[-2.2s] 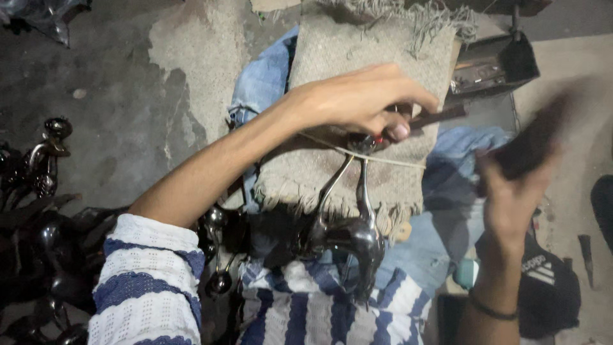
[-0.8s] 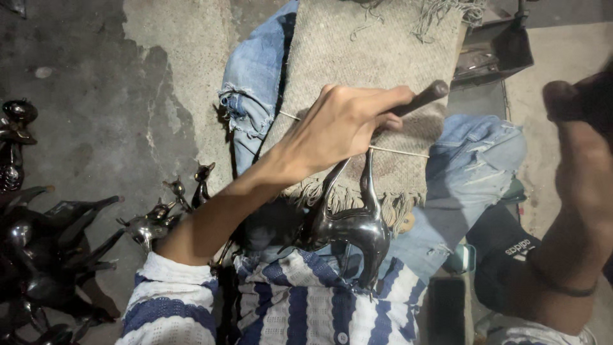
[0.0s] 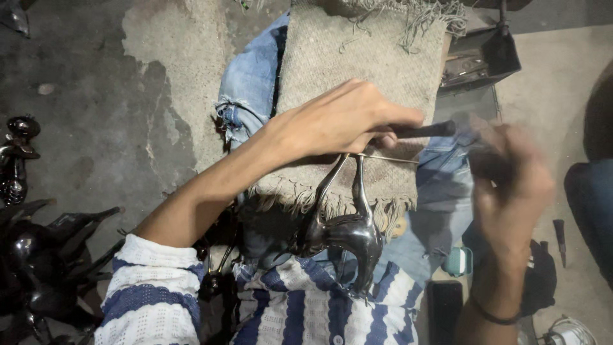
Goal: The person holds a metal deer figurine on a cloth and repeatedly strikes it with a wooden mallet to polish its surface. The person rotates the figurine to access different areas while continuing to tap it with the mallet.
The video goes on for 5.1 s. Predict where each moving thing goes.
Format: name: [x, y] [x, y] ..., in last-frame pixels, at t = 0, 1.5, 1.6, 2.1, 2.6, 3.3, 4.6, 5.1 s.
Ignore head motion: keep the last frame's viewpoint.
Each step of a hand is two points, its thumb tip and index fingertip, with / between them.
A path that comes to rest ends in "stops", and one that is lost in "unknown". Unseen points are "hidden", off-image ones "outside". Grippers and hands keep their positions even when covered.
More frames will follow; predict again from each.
dark metal chisel with red band: [414, 132] [401, 108] [399, 109] [377, 107] [380, 105] [395, 119] [405, 112] [392, 111]
flat wooden mallet stick: [490, 155] [486, 96] [547, 85] [556, 74] [543, 82] [565, 115] [509, 112] [549, 104]
left hand: [383, 134]/[421, 128] [381, 118]/[402, 109] [376, 114]/[399, 107] [371, 112]/[383, 102] [370, 114]/[380, 105] [375, 122]/[392, 121] [383, 118]/[409, 117] [376, 119]/[390, 116]
right hand: [499, 177]/[522, 140] [500, 118]/[509, 83] [510, 112]/[528, 64] [537, 90]/[536, 91] [524, 91]/[521, 75] [527, 131]/[541, 119] [533, 136]/[536, 123] [529, 114]/[522, 114]

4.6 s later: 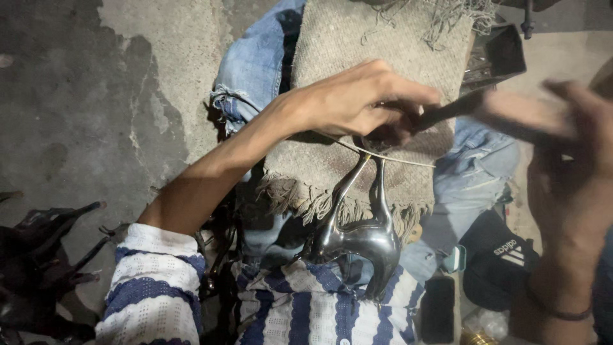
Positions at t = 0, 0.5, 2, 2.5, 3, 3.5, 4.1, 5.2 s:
dark metal chisel with red band: [433, 116] [418, 114] [386, 95] [380, 103] [375, 111] [324, 132] [222, 175] [427, 105]
flat wooden mallet stick: [532, 120] [577, 116] [556, 31] [582, 12] [573, 39] [457, 148] [353, 312] [526, 114]
shiny dark metal deer figurine: [359, 238] [359, 238] [359, 238] [359, 238] [359, 238] [359, 238] [326, 234] [321, 215]
left hand: [408, 121]/[437, 121] [399, 121]/[416, 119] [382, 104]/[393, 97] [376, 111]/[384, 104] [371, 120]/[379, 114] [339, 149]/[343, 140] [253, 185]/[236, 168] [421, 118]/[431, 103]
right hand: [555, 146]/[558, 133] [553, 124]/[546, 123] [541, 76]/[563, 23] [533, 79]/outside [528, 50]/[511, 31] [490, 170]/[479, 125] [371, 321]/[358, 283] [480, 135]/[495, 130]

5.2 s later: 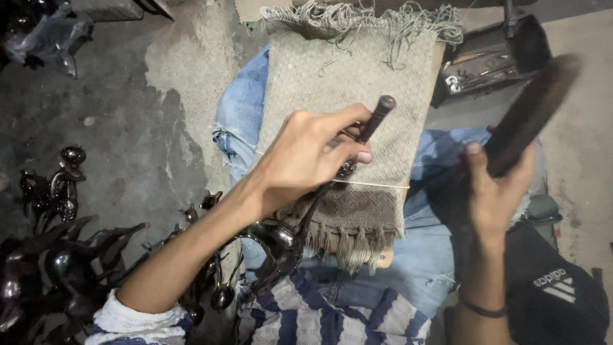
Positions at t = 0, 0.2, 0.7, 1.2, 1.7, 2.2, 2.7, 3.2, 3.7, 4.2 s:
dark metal chisel with red band: [369, 129] [376, 130] [384, 129] [386, 128] [393, 132] [390, 130] [379, 122] [379, 139] [346, 114] [352, 114]
flat wooden mallet stick: [525, 120] [542, 104] [522, 105] [487, 110] [497, 128] [490, 128] [561, 107] [539, 114] [504, 141] [445, 75]
left hand: [363, 142]/[374, 126] [358, 143]/[375, 124] [352, 142]/[385, 118] [355, 142]/[390, 113] [377, 149]/[401, 115] [372, 148]/[401, 113] [356, 136]/[382, 112] [343, 143]/[379, 132] [350, 137]/[354, 117] [345, 137]/[350, 116]
right hand: [473, 148]/[493, 140] [484, 135]/[520, 114] [487, 132]/[518, 68] [492, 149]/[503, 92] [473, 159]/[502, 120] [460, 158]/[479, 110] [496, 130]/[554, 63] [491, 149]/[497, 100] [463, 155]/[487, 145] [460, 99]/[470, 39]

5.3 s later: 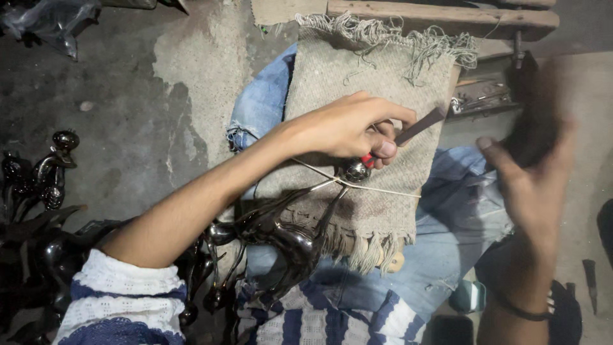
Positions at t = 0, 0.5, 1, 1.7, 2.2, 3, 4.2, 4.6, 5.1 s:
dark metal chisel with red band: [406, 134] [401, 133] [384, 123] [365, 118] [364, 116] [395, 125] [382, 120] [366, 117] [360, 115]
flat wooden mallet stick: [538, 120] [533, 107] [520, 60] [468, 64] [478, 56] [494, 70] [480, 78] [506, 32] [416, 70]
left hand: [393, 151]/[415, 119] [387, 151]/[406, 121] [367, 141]/[385, 119] [369, 136]/[370, 120] [367, 130]/[368, 116] [387, 143]/[407, 111] [368, 135]/[384, 122] [352, 134]/[368, 121] [359, 136]/[359, 118]
right hand: [480, 150]/[520, 97] [465, 140]/[504, 90] [467, 99]/[530, 41] [453, 119]/[468, 59] [441, 89]/[451, 32] [465, 128]/[479, 73] [456, 105]/[472, 38] [453, 72]/[466, 15] [454, 91]/[450, 38]

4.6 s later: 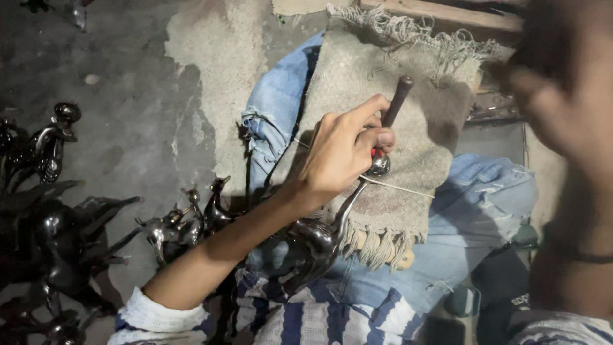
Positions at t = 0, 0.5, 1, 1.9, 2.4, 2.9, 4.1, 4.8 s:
dark metal chisel with red band: [392, 113] [385, 111] [225, 145] [325, 250] [336, 217] [428, 143] [439, 170] [435, 151]
flat wooden mallet stick: [546, 38] [446, 70] [395, 274] [398, 290] [395, 276] [523, 251] [486, 204] [494, 215]
shiny dark metal deer figurine: [312, 238] [312, 238] [302, 237] [350, 267] [348, 282] [343, 274] stops
left hand: [375, 129]/[393, 117] [382, 131]/[384, 113] [241, 155]/[234, 131] [358, 304]/[364, 275] [366, 272]/[364, 240] [415, 165]/[435, 128] [412, 170]/[447, 163] [412, 165]/[450, 142]
right hand: [486, 74]/[508, 18] [482, 94]/[485, 41] [379, 285]/[392, 268] [333, 285]/[361, 255] [350, 285]/[372, 248] [497, 231]/[521, 232] [454, 215]/[494, 189] [450, 223]/[491, 207]

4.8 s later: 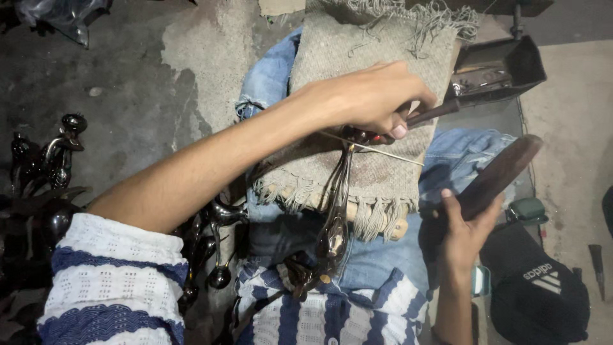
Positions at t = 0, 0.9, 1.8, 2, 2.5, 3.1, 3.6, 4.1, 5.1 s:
dark metal chisel with red band: [420, 118] [423, 114] [412, 114] [414, 114] [419, 124] [415, 99] [424, 122] [420, 113] [387, 105]
flat wooden mallet stick: [490, 182] [500, 135] [500, 120] [511, 150] [542, 162] [513, 187] [518, 133] [522, 116] [522, 72]
left hand: [398, 135]/[433, 107] [393, 122]/[429, 103] [372, 114]/[412, 104] [379, 118]/[418, 104] [392, 130]/[430, 112] [396, 118]/[426, 86] [395, 135]/[437, 105] [395, 127]/[427, 102] [358, 112]/[384, 99]
right hand: [447, 195]/[487, 175] [460, 164]/[494, 125] [502, 143]/[529, 97] [491, 156]/[560, 103] [483, 170]/[571, 157] [465, 178]/[512, 166] [465, 152]/[495, 134] [466, 146]/[505, 102] [476, 94]/[495, 52]

